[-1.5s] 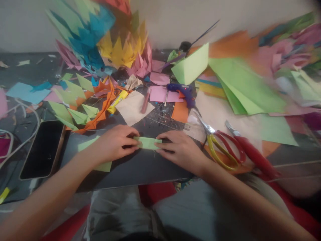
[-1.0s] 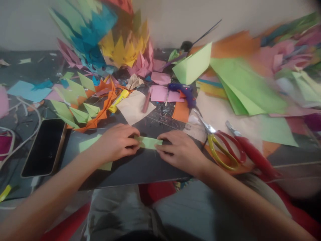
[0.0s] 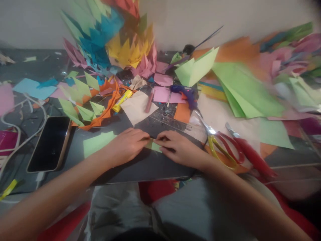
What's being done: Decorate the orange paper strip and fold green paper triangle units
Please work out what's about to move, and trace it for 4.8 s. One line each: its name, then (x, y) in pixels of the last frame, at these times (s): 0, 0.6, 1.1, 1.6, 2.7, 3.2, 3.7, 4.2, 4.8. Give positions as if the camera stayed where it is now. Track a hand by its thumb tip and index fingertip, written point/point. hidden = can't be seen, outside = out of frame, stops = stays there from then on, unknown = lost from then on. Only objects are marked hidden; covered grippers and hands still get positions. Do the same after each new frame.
small light green origami paper: (153, 145) (149, 141) (150, 141) (150, 140) (153, 146) (151, 147) stops
left hand: (143, 144)/(148, 143) (138, 139)/(144, 134) (138, 135)/(137, 135) (140, 135)/(145, 134) (145, 135)/(141, 138) (145, 136)/(138, 136) (145, 135)/(141, 137) (147, 141)/(148, 140) (148, 143)/(148, 142)
right hand: (161, 147)/(152, 144) (156, 143)/(151, 139) (162, 143)/(166, 148) (165, 140)/(167, 150) (155, 135)/(160, 141) (156, 137)/(154, 135) (158, 140)/(152, 141) stops

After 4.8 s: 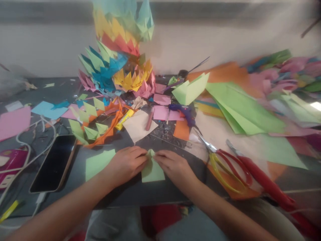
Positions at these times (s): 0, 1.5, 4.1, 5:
small light green origami paper: (152, 168) (153, 169) (171, 153) (164, 165)
left hand: (147, 162)/(147, 160) (147, 163)/(146, 162) (162, 158)/(158, 156) (154, 154)/(150, 156)
right hand: (160, 158)/(152, 160) (158, 163)/(151, 161) (197, 157)/(208, 131) (166, 153)/(167, 155)

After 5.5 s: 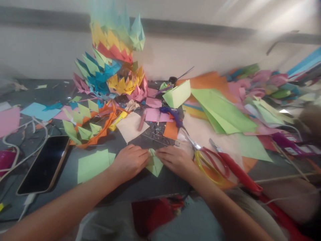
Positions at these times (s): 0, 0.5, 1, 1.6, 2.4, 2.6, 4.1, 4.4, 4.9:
left hand: (150, 159)/(149, 156) (149, 161)/(149, 158) (147, 160)/(150, 157) (148, 159)/(150, 158) (147, 159)/(150, 157) (148, 159)/(150, 158) (153, 163)/(154, 155) (152, 169)/(152, 158) (148, 172)/(147, 162)
right hand: (160, 156)/(155, 155) (160, 159)/(154, 157) (160, 160)/(154, 159) (160, 159)/(155, 159) (160, 159)/(156, 160) (160, 159)/(155, 160) (156, 161)/(160, 165) (156, 158)/(160, 162) (155, 157)/(153, 153)

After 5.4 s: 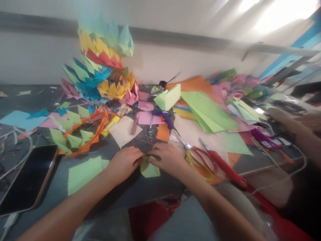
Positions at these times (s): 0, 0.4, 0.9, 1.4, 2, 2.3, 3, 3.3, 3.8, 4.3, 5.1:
small light green origami paper: (149, 167) (150, 167) (150, 167) (148, 160) (148, 164) (147, 165) (145, 167) (147, 168) (147, 169) (148, 167) (149, 157)
left hand: (141, 158)/(145, 158) (141, 158)/(144, 159) (141, 156)/(142, 158) (140, 152)/(140, 154) (140, 158)/(139, 158) (140, 158)/(140, 159) (137, 160)/(134, 160) (140, 167)/(141, 165) (141, 163)/(139, 163) (140, 163)/(138, 164) (144, 166)/(143, 166)
right hand: (149, 158)/(147, 155) (150, 158)/(150, 156) (150, 157)/(148, 156) (157, 156)/(152, 152) (146, 159)/(144, 155) (148, 160)/(145, 161) (147, 165)/(143, 164) (147, 165)/(143, 163) (147, 165)/(142, 163) (162, 166)/(152, 160) (153, 167)/(148, 167)

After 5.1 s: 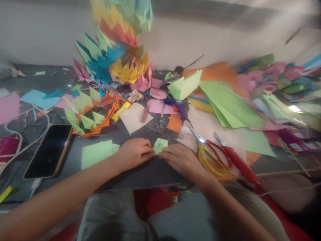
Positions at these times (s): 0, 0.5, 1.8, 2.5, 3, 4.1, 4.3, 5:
small light green origami paper: (160, 146) (160, 148) (159, 146) (161, 147) (159, 145) (157, 156) stops
left hand: (154, 154)/(152, 154) (155, 154)/(156, 151) (153, 163)/(153, 157) (157, 162)/(152, 160) (161, 164)/(157, 157) (149, 150)/(151, 152) (149, 151)/(149, 152) (145, 152)/(148, 153)
right hand: (163, 156)/(158, 156) (165, 156)/(163, 158) (159, 149)/(160, 150) (164, 150)/(167, 143) (165, 145)/(167, 146) (159, 151)/(155, 148) (158, 151)/(153, 151) (161, 153)/(154, 154)

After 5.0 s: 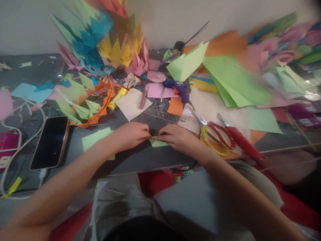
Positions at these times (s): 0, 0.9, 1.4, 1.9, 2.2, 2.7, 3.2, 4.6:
small light green origami paper: (158, 141) (159, 140) (158, 132) (157, 131) (157, 130) (160, 133) (161, 135) (156, 117)
stack of light green paper squares: (98, 143) (98, 143) (98, 143) (98, 143) (98, 143) (98, 143) (98, 143) (114, 159)
left hand: (146, 138)/(149, 139) (151, 144)/(148, 140) (157, 141)/(155, 139) (156, 143)/(155, 143) (156, 149)/(150, 150) (158, 147)/(151, 150) (128, 157)/(129, 141) (112, 176)/(116, 165)
right hand: (162, 138)/(155, 140) (168, 136)/(160, 137) (165, 137)/(160, 141) (158, 135)/(160, 137) (159, 135)/(161, 138) (160, 139)/(161, 135) (165, 134)/(161, 137) (161, 134)/(155, 135)

